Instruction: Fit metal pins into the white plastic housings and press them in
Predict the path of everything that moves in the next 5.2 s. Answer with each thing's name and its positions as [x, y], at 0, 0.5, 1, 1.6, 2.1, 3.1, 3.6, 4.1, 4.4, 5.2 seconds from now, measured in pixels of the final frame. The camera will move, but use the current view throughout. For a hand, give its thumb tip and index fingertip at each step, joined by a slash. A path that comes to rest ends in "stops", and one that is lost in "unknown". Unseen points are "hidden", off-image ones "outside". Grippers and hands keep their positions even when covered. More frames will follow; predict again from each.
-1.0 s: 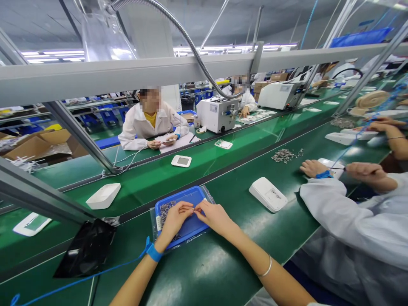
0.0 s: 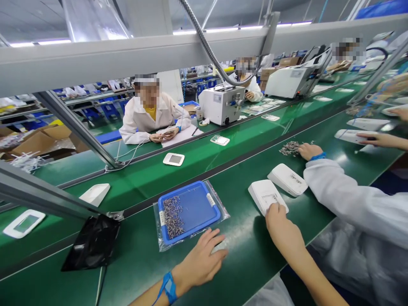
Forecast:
white plastic housing: [268, 197] [231, 250] [231, 249] [231, 249] [230, 248] [228, 248] [214, 252] [208, 256] [206, 253] [208, 252]
yellow-handled press tool: [263, 271] [263, 271] [263, 271] [263, 271] [263, 271] [263, 271] [241, 258] [216, 242] [218, 240] [218, 215]
left hand: [219, 259]/[227, 252] [216, 276]/[221, 234] [224, 287]/[220, 231] [223, 284]/[220, 231] [223, 291]/[220, 231] [226, 285]/[222, 232] [216, 252]/[220, 230] [218, 252]/[220, 229] [219, 253]/[221, 230] [225, 259]/[221, 229]
right hand: [270, 213]/[271, 216] [218, 266]/[211, 262] [220, 252]/[214, 244] [221, 249]/[218, 251] [221, 252]/[216, 251] [223, 252]/[218, 251] [221, 231]/[222, 241] [221, 212]/[210, 228] [205, 220]/[206, 231] unknown

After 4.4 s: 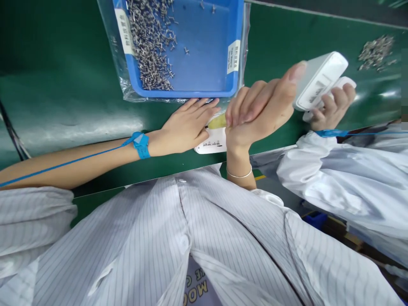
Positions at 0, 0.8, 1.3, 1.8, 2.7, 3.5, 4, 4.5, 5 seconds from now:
white plastic housing: [213, 137] [235, 147] hidden hidden hidden hidden hidden hidden hidden
white plastic housing: [321, 81] [321, 81] [321, 81] [321, 81] [321, 81] [259, 101] [218, 128] [217, 131] [220, 134]
yellow-handled press tool: [218, 122] [239, 90] [257, 65] [257, 65] hidden hidden hidden hidden hidden
left hand: [206, 131]/[218, 110] [210, 137]/[222, 109] [215, 161]/[199, 99] unknown

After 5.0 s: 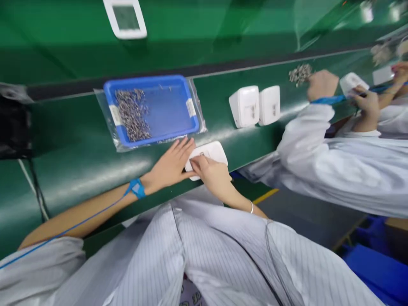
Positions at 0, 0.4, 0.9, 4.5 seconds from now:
white plastic housing: [207, 158] [204, 158] [197, 164] outside
left hand: [201, 174]/[196, 145] [199, 174]/[197, 146] [196, 159]/[199, 147] [176, 129]/[173, 134]
right hand: [193, 162]/[195, 161] [193, 161]/[196, 160] [247, 136]/[223, 158] [173, 133]/[170, 126]

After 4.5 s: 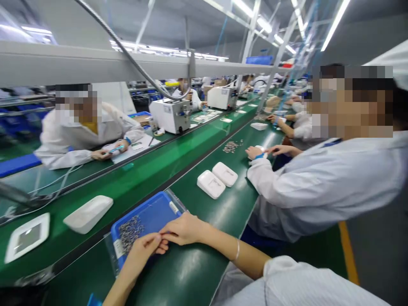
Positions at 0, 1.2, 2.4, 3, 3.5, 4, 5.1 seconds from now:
white plastic housing: [210, 184] [210, 184] [201, 253] [194, 256] [193, 251] [193, 252] [187, 252]
yellow-handled press tool: hidden hidden hidden [216, 257] [216, 257] [216, 257] [194, 245]
left hand: [163, 233]/[166, 239] [57, 206]/[44, 198] [189, 275]/[185, 243] [182, 282]/[179, 243] [181, 284]/[178, 241] [185, 282]/[180, 241] [179, 259]/[181, 237]
right hand: [164, 237]/[161, 232] [196, 220]/[196, 224] [196, 268]/[189, 274] [182, 262]/[176, 258] [184, 260]/[180, 262] [187, 255]/[185, 261] [192, 215]/[190, 243]

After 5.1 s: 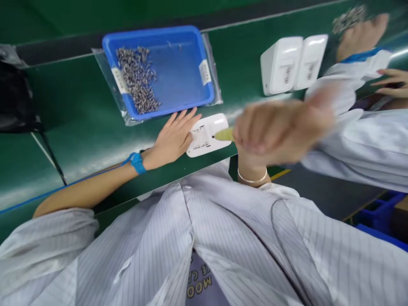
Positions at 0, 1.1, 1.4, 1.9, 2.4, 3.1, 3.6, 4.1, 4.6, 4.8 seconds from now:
white plastic housing: [208, 135] [203, 136] [203, 136] [203, 135] [177, 143] hidden hidden hidden hidden hidden
white plastic housing: [280, 65] [280, 65] [280, 65] [280, 65] [280, 65] [280, 65] [280, 65] [280, 65] [202, 145] [197, 135]
yellow-handled press tool: [224, 134] [193, 138] [201, 136] [194, 145] [203, 72] [203, 72] [203, 72] hidden hidden hidden
left hand: [192, 135]/[200, 117] [196, 143]/[200, 122] [192, 142]/[200, 120] [194, 148]/[197, 117] [195, 160]/[171, 100] [123, 8]/outside [172, 63]/[168, 73] [193, 108]/[198, 106] [192, 152]/[200, 128] [194, 149]/[199, 120]
right hand: [295, 92]/[230, 132] [208, 126]/[200, 147] [239, 129]/[217, 154] [205, 184]/[210, 182] [159, 78]/[154, 75] [165, 75]/[166, 75] [169, 79]/[170, 66] [235, 92]/[232, 93] [189, 152]/[189, 150] [194, 144]/[192, 140]

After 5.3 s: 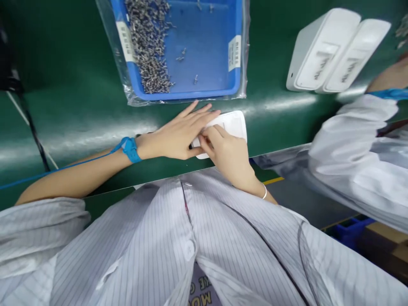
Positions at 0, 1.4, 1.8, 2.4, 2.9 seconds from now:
white plastic housing: [221, 133] [226, 133] [224, 135] [231, 130] [229, 131]
left hand: [209, 151]/[224, 116] [206, 149]/[221, 116] [208, 135]/[220, 110] [210, 144]/[220, 112] [210, 147]/[220, 113]
right hand: [200, 134]/[205, 137] [216, 137]/[210, 135] [219, 124]/[221, 132] [207, 134]/[212, 135] [209, 138]/[211, 134]

